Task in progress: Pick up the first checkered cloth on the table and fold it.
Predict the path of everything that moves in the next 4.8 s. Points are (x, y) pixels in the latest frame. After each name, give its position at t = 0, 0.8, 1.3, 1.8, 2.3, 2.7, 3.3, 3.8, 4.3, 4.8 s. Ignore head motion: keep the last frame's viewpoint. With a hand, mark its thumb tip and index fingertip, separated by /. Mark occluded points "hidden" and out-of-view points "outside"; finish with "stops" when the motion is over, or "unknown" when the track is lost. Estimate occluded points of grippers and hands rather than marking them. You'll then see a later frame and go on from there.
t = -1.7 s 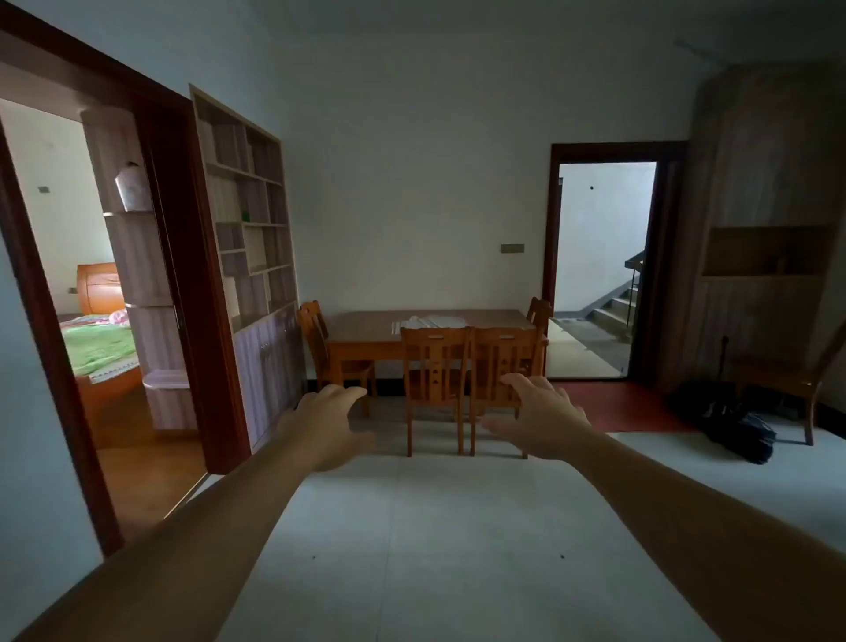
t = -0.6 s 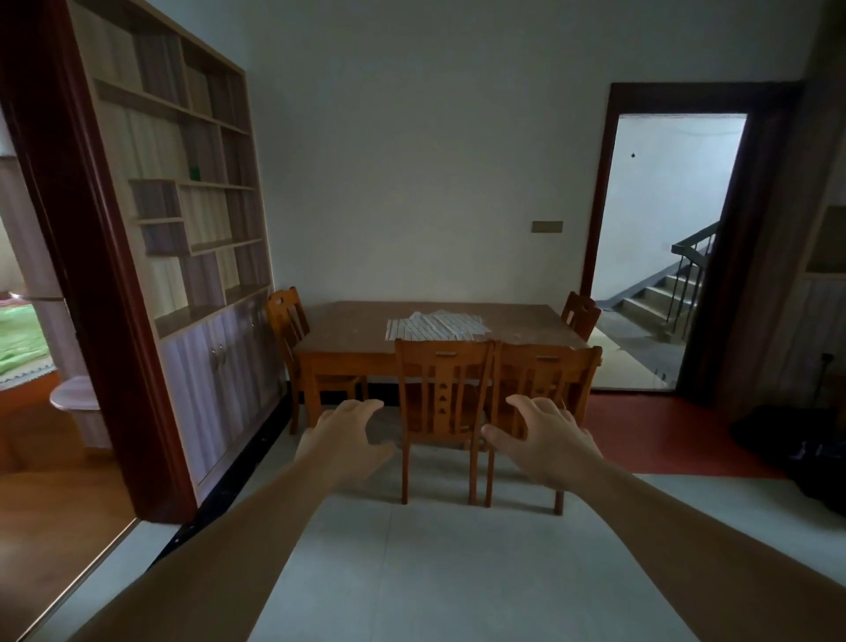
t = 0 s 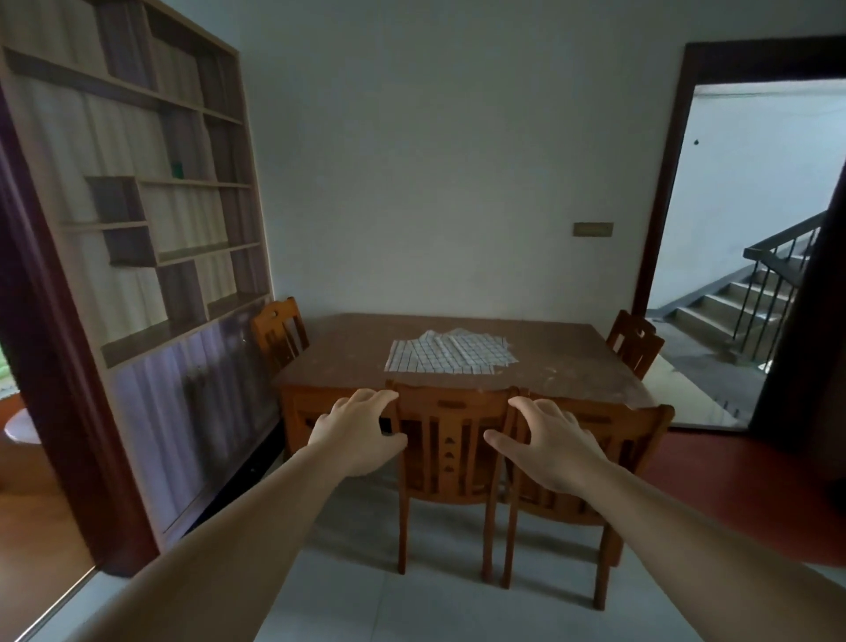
white checkered cloth: (457, 352) (457, 352) (457, 352) (457, 352) (456, 349) (453, 352) (461, 348) (464, 326) (470, 315) (468, 308)
left hand: (409, 431)/(396, 385) (423, 326)/(417, 310) (430, 312)/(424, 301) (437, 337)/(430, 332) (444, 357)/(432, 350) (446, 360)/(435, 354) (454, 343)/(453, 326) (456, 321)/(453, 323) (463, 297)/(462, 302) (454, 280)/(455, 290)
right hand: (484, 427)/(510, 392) (463, 321)/(477, 308) (462, 306)/(473, 300) (458, 333)/(471, 332) (453, 358)/(468, 351) (458, 358)/(459, 358) (471, 336)/(470, 342) (486, 317)/(489, 317) (486, 307)/(492, 306) (490, 290)/(491, 294)

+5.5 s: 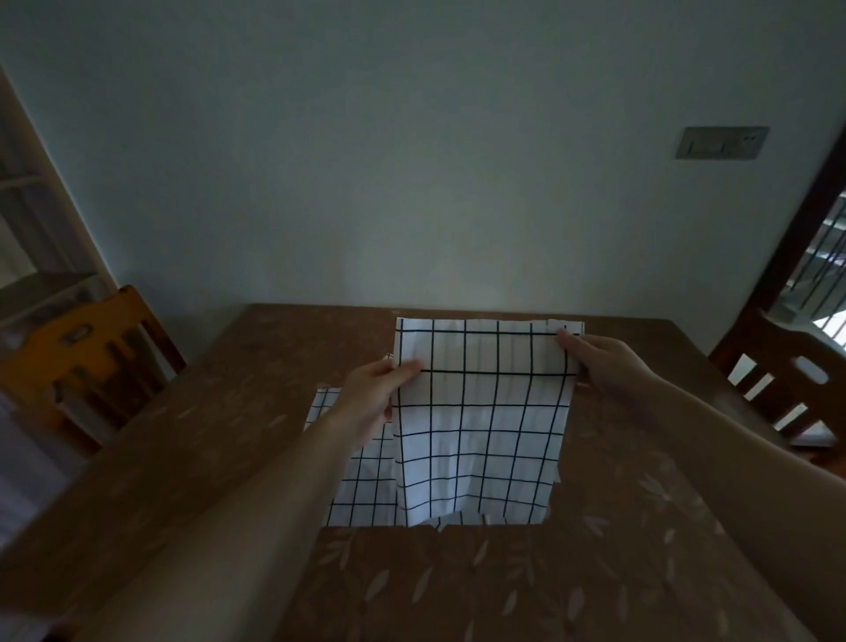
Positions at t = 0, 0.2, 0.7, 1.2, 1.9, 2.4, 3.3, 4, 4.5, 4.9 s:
white checkered cloth: (482, 417) (485, 411) (511, 424) (504, 429) (491, 469) (485, 444) (483, 464) (504, 449) (484, 434) (478, 429)
left hand: (432, 358)/(428, 365) (426, 358)/(428, 365) (451, 381)/(446, 391) (437, 383)/(429, 399) (432, 417)/(405, 396) (426, 389)/(425, 370) (484, 375)/(488, 384) (471, 390)/(460, 382) (464, 347)/(436, 359) (454, 345)/(435, 368)
right hand: (555, 330)/(545, 352) (565, 318)/(549, 344) (581, 295)/(566, 332) (552, 347)/(554, 360) (558, 400)/(562, 370) (561, 425)/(553, 387) (482, 409)/(498, 420) (533, 352)/(527, 368) (548, 357)/(542, 368) (552, 358)/(540, 367)

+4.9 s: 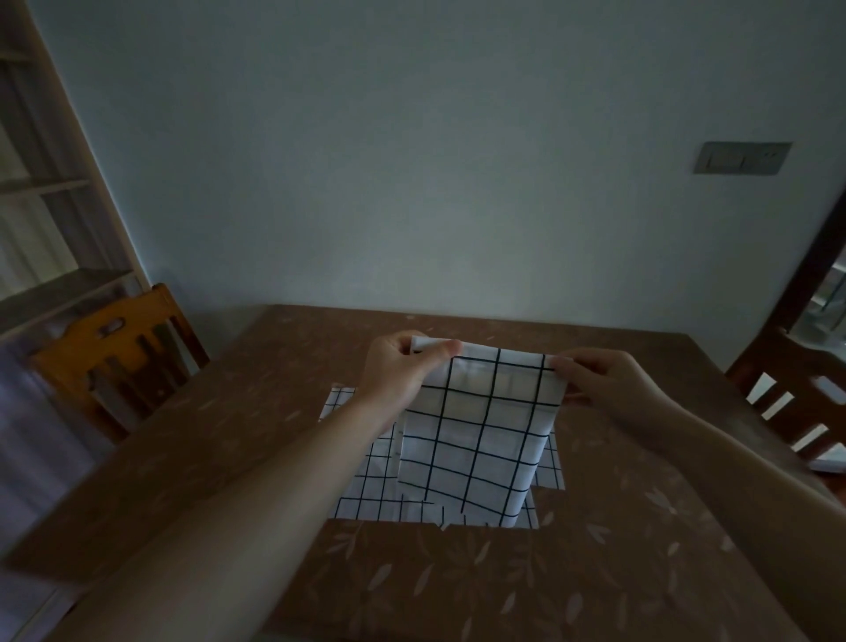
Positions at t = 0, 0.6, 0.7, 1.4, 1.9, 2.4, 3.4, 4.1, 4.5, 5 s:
white checkered cloth: (478, 426) (507, 442) (498, 442) (496, 412) (484, 387) (547, 397) (563, 408) (579, 410) (491, 440) (422, 479)
left hand: (459, 346)/(439, 366) (467, 368)/(463, 370) (493, 366)/(480, 363) (502, 285)/(473, 316) (479, 262)/(461, 298) (437, 259)/(439, 288) (530, 358)/(547, 349) (553, 391)/(562, 372) (466, 403)/(449, 407) (351, 422)/(375, 423)
right hand: (552, 362)/(540, 370) (555, 344)/(546, 349) (541, 342)/(531, 345) (537, 334)/(542, 370) (559, 352)/(579, 390) (570, 304)/(625, 343) (645, 348)/(610, 364) (665, 323)/(653, 327) (549, 439)/(561, 455) (488, 436)/(466, 444)

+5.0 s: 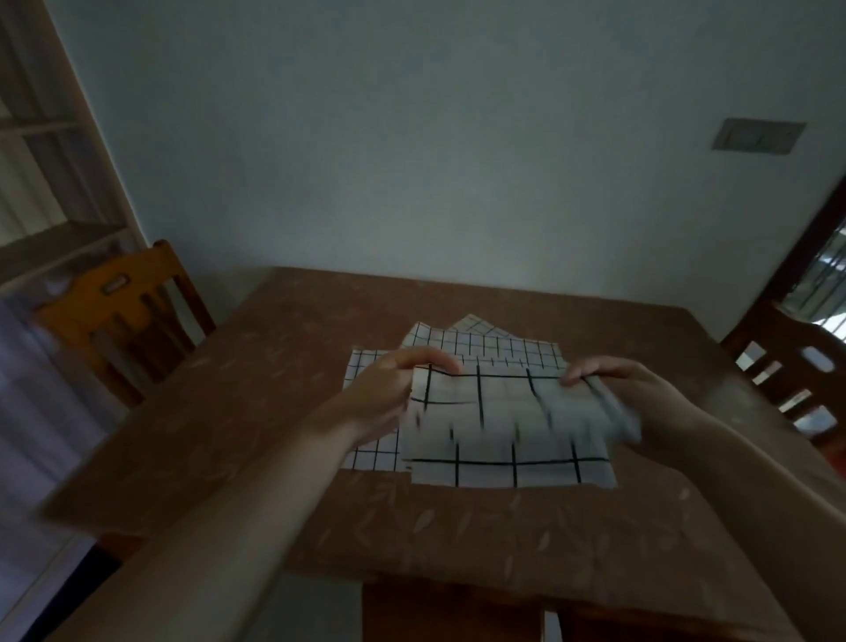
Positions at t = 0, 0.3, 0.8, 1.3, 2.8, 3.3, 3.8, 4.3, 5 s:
white checkered cloth: (513, 421) (524, 374) (563, 431) (564, 376) (548, 340) (556, 338) (556, 395) (575, 332) (576, 335)
left hand: (438, 370)/(465, 370) (450, 324)/(469, 365) (537, 372)/(543, 373) (512, 290)/(512, 329) (521, 246)/(514, 270) (494, 281)/(491, 308) (563, 323)/(558, 341) (546, 310)/(540, 346) (532, 334)/(554, 328)
right hand: (568, 384)/(562, 388) (588, 357)/(592, 361) (564, 330)/(548, 341) (604, 292)/(594, 323) (608, 300)/(630, 355) (642, 275)/(629, 321) (605, 296)/(618, 337) (651, 290)/(580, 320) (612, 352)/(577, 344)

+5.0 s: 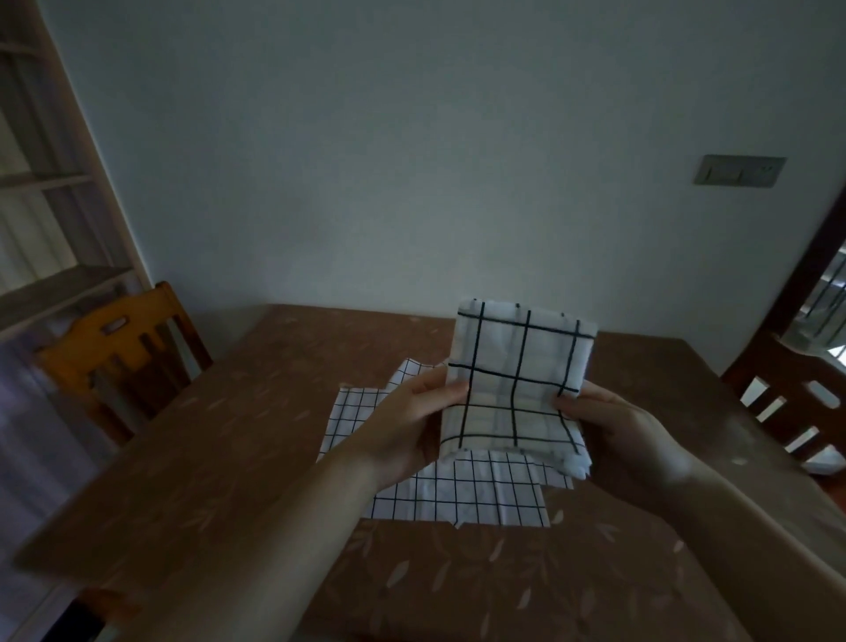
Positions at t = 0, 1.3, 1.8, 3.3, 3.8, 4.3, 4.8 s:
white checkered cloth: (518, 387) (531, 480) (499, 451) (600, 492) outside outside outside
left hand: (473, 387)/(496, 380) (512, 423)/(488, 450) (494, 411)/(457, 420) (588, 510)/(590, 487) outside outside outside
right hand: (554, 405)/(521, 395) (520, 378)/(533, 423) (521, 404)/(541, 450) (635, 481)/(628, 526) outside outside outside

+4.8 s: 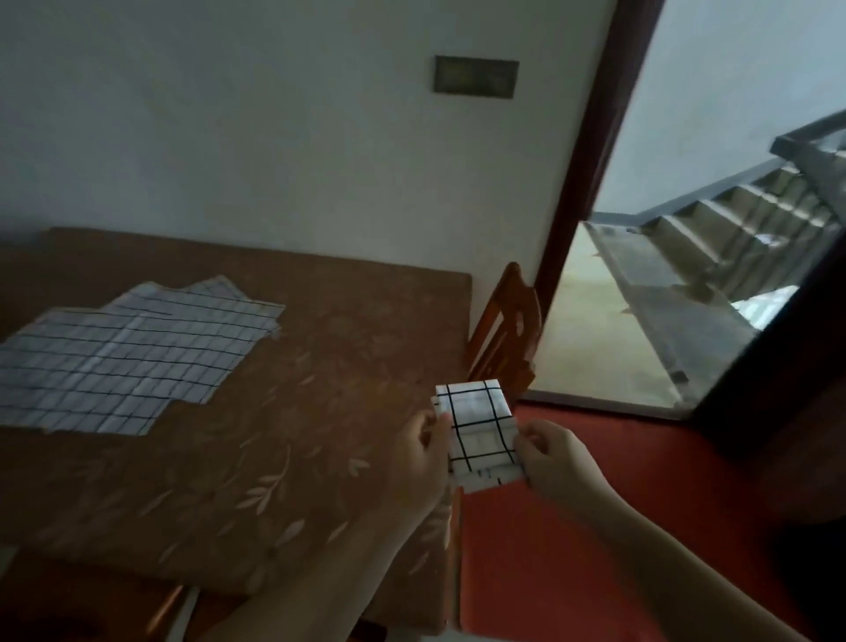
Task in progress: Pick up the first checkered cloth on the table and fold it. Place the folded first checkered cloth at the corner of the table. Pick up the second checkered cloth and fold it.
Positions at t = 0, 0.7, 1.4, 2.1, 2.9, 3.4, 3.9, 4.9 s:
white checkered cloth: (477, 434) (478, 345) (431, 329) (416, 334) (416, 334) (416, 334) (416, 334) hidden
left hand: (450, 406)/(459, 428) (456, 343)/(461, 338) (427, 338)/(424, 330) (391, 340)/(370, 338) outside outside outside (46, 367)/(69, 339)
right hand: (517, 438)/(508, 452) (499, 331)/(498, 340) (446, 320)/(451, 313) (417, 317)/(406, 311) (187, 421)/(182, 399) unknown

